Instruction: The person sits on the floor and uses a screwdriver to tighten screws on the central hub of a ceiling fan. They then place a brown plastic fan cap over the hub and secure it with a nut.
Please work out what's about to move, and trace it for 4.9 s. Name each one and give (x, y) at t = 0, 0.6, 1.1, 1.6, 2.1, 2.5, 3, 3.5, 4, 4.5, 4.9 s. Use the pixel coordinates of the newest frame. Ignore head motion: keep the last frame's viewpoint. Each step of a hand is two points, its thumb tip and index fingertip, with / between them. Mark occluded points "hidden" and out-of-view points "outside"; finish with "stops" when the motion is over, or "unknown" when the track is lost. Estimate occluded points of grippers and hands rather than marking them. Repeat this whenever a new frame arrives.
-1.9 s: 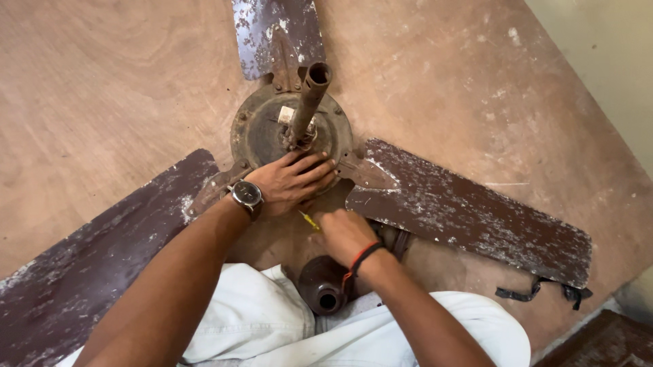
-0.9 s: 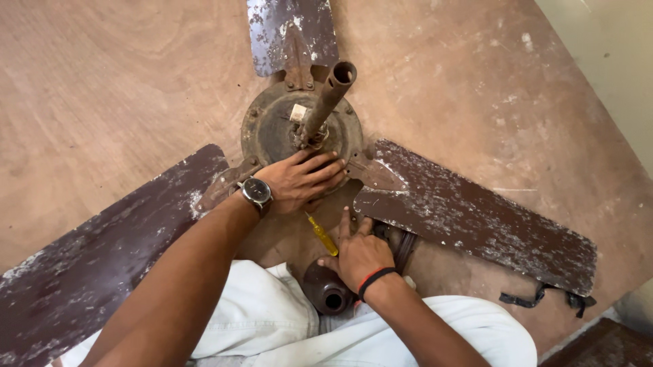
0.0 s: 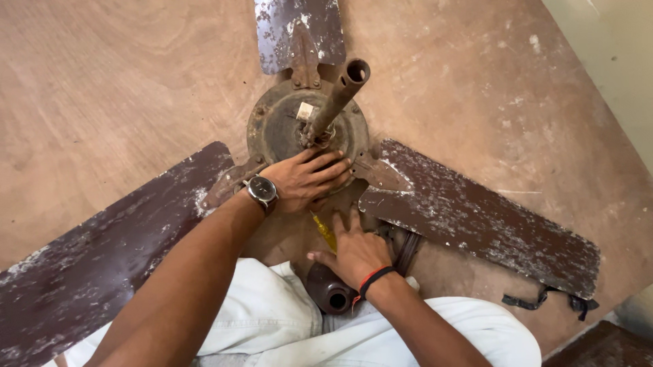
left hand: (318, 195)/(349, 172) (314, 200)/(348, 173) (320, 195)/(349, 172) (319, 202)/(349, 173) (320, 194)/(349, 172) (322, 199)/(349, 173) (318, 200)/(336, 177) (320, 200)/(349, 171) stops
right hand: (310, 256)/(338, 209) (306, 252)/(330, 212) (340, 242)/(339, 218) (340, 237)/(337, 220) (342, 232)/(339, 225) (338, 219)/(339, 219) (350, 202)/(341, 192) (389, 148)/(387, 135) (397, 145)/(392, 133) (397, 142)/(391, 130) (395, 139)/(385, 137)

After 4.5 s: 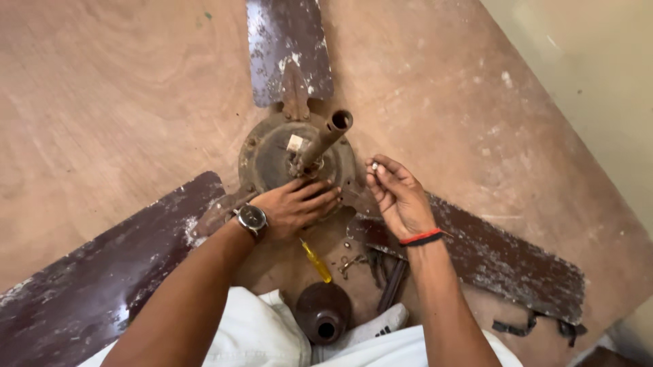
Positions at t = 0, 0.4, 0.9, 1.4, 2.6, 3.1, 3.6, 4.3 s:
small metal screw: (374, 166) (370, 165) (365, 164) (361, 167) (351, 182) stops
right hand: (383, 169)/(377, 158) (381, 166)/(371, 164) (374, 172)/(367, 162) (371, 172)/(365, 161) (358, 183)/(358, 176) (357, 185)/(353, 177) (358, 187)/(351, 178) (352, 184)/(354, 177)

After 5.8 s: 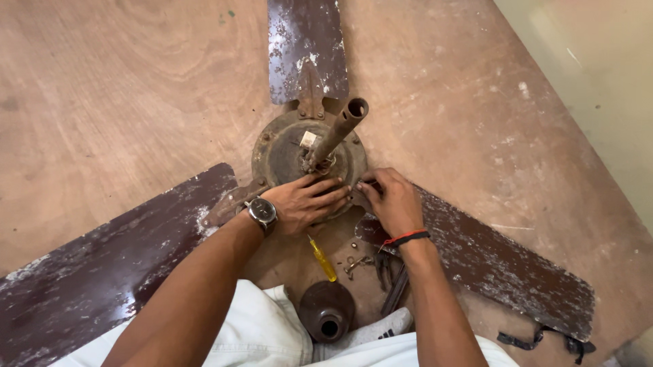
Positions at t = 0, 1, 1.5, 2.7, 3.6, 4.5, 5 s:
yellow screwdriver: (321, 259) (321, 259) (321, 259) (321, 259) (318, 257) (378, 176) (383, 176)
right hand: (363, 186)/(367, 176) (365, 185)/(367, 176) (364, 188)/(365, 176) (362, 186)/(364, 174) (319, 265)/(321, 255) (380, 190)/(370, 170) (391, 183)/(378, 158)

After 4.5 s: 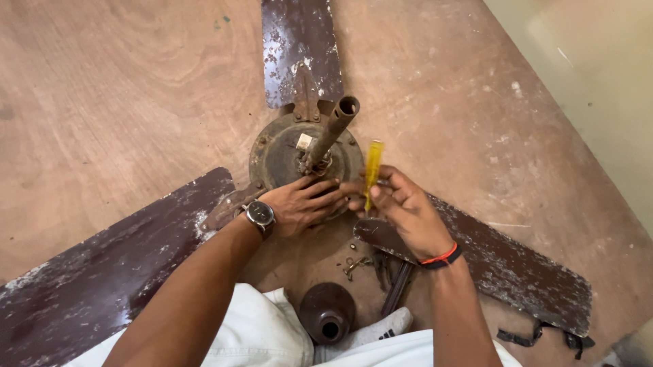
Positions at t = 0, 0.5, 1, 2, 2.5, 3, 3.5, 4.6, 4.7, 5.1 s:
right hand: (375, 189)/(364, 170) (386, 182)/(372, 157) (383, 173)/(391, 140) (378, 172)/(385, 149) (384, 175)/(388, 153) (383, 175)/(381, 155) (381, 174)/(382, 159) (375, 176)/(387, 166) (375, 175)/(382, 165) (365, 181)/(382, 175)

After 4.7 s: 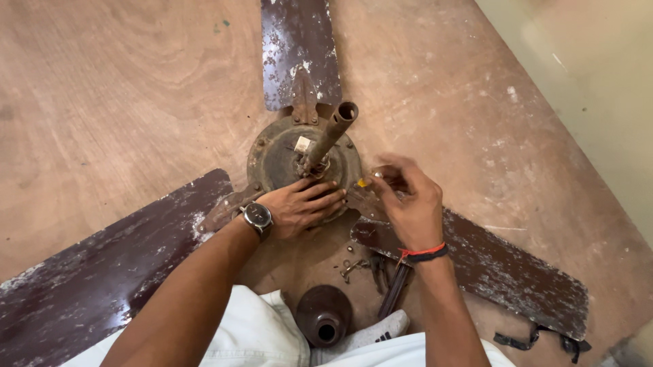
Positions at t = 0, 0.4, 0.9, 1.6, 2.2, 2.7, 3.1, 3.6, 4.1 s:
right hand: (374, 177)/(381, 167) (365, 184)/(381, 178) (373, 183)/(380, 177) (369, 181)/(380, 168) (372, 181)/(379, 166) (376, 182)/(377, 154) stops

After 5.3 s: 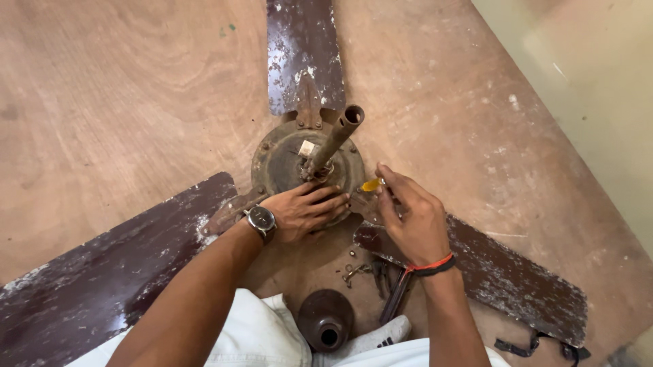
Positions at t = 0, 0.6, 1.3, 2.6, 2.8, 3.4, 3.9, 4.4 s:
right hand: (381, 191)/(381, 164) (375, 186)/(400, 193) (380, 184)/(392, 172) (379, 194)/(375, 177) (383, 191)/(381, 177) (379, 182)/(401, 194) (385, 182)/(386, 162) (372, 183)/(401, 202)

